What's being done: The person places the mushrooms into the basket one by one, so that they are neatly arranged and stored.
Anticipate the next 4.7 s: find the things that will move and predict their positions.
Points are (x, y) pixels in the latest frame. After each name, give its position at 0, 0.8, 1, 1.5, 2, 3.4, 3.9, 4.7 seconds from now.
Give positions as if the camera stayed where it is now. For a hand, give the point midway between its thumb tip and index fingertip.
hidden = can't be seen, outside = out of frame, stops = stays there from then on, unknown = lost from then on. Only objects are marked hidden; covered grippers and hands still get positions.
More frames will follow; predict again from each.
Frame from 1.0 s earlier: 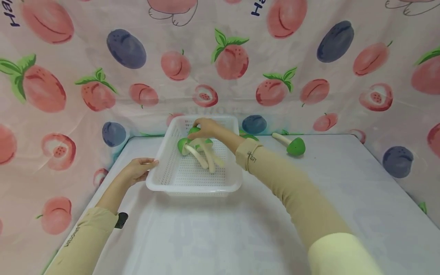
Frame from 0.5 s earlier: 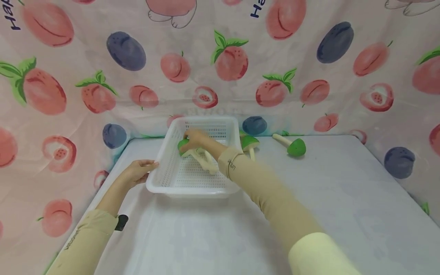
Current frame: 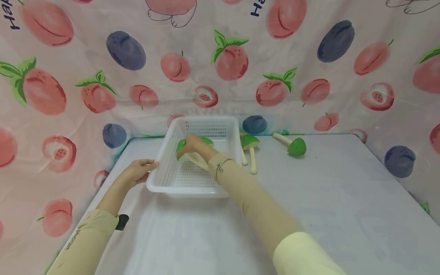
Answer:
green-capped toy mushroom: (192, 157) (192, 164) (192, 165) (196, 170) stops
right hand: (181, 151) (184, 158) (185, 157) (190, 150) (193, 149) (215, 144) (236, 144) (258, 146)

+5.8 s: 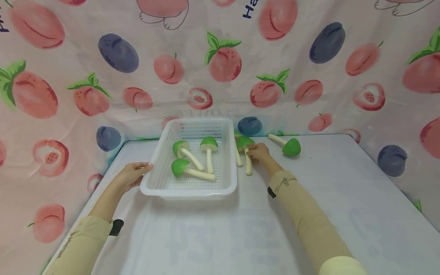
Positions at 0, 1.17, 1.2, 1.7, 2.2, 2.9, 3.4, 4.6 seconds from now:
green-capped toy mushroom: (247, 153) (249, 154) (249, 153) (249, 155) (247, 156) (247, 147) (245, 141) (216, 139)
right hand: (250, 151) (250, 153) (250, 152) (251, 153) (248, 153) (249, 146) (246, 139) (218, 137)

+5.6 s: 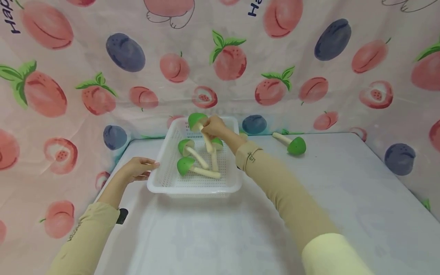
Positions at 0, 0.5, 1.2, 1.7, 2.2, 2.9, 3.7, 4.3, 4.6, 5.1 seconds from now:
green-capped toy mushroom: (203, 131) (201, 138) (205, 146) stops
left hand: (160, 164) (160, 165) (161, 165) (161, 165) (161, 165) (161, 165) (160, 164) (166, 158) (180, 159) (183, 165)
right hand: (203, 131) (202, 139) (205, 142) (207, 143) (205, 142) (208, 137) (228, 132) (266, 136) (285, 136) (300, 139)

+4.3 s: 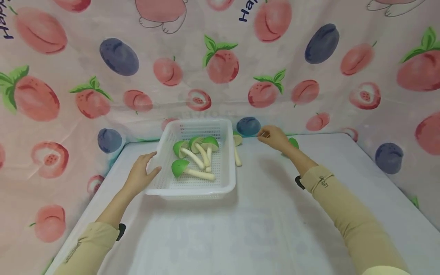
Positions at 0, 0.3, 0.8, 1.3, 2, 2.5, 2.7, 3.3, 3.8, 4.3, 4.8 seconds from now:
green-capped toy mushroom: (290, 144) (290, 144) (283, 144) (283, 143) (283, 143) (283, 142) (283, 142) (282, 138) (268, 130) (255, 125) (241, 126)
left hand: (160, 160) (174, 162) (177, 168) stops
right hand: (259, 137) (277, 138) (292, 140) (291, 143) (289, 143) (289, 141) (289, 140) (289, 133) (275, 123) (261, 117) (244, 116)

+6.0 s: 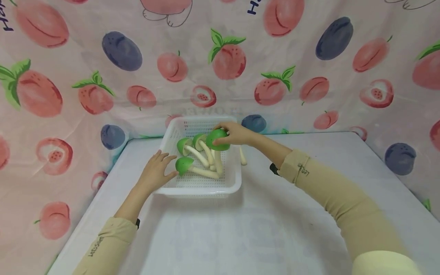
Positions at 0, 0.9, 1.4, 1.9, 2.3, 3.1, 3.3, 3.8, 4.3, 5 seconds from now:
green-capped toy mushroom: (218, 150) (218, 156) (220, 158) stops
right hand: (214, 138) (214, 145) (215, 146) (217, 144) (230, 130) (250, 145) (247, 149) (245, 147) (242, 152) (244, 153)

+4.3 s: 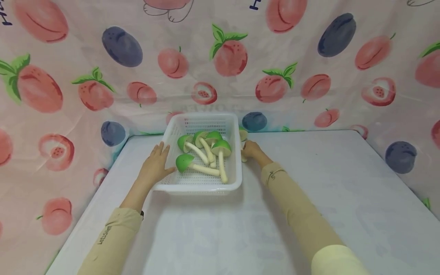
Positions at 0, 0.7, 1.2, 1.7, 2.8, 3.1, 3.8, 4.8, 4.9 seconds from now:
green-capped toy mushroom: (243, 144) (244, 141) (246, 141) (246, 140) (254, 134) (252, 136) (247, 131) (211, 126) (204, 128)
right hand: (243, 150) (244, 151) (246, 151) (245, 149) (251, 147) (249, 149) (246, 146) (221, 142) (217, 144)

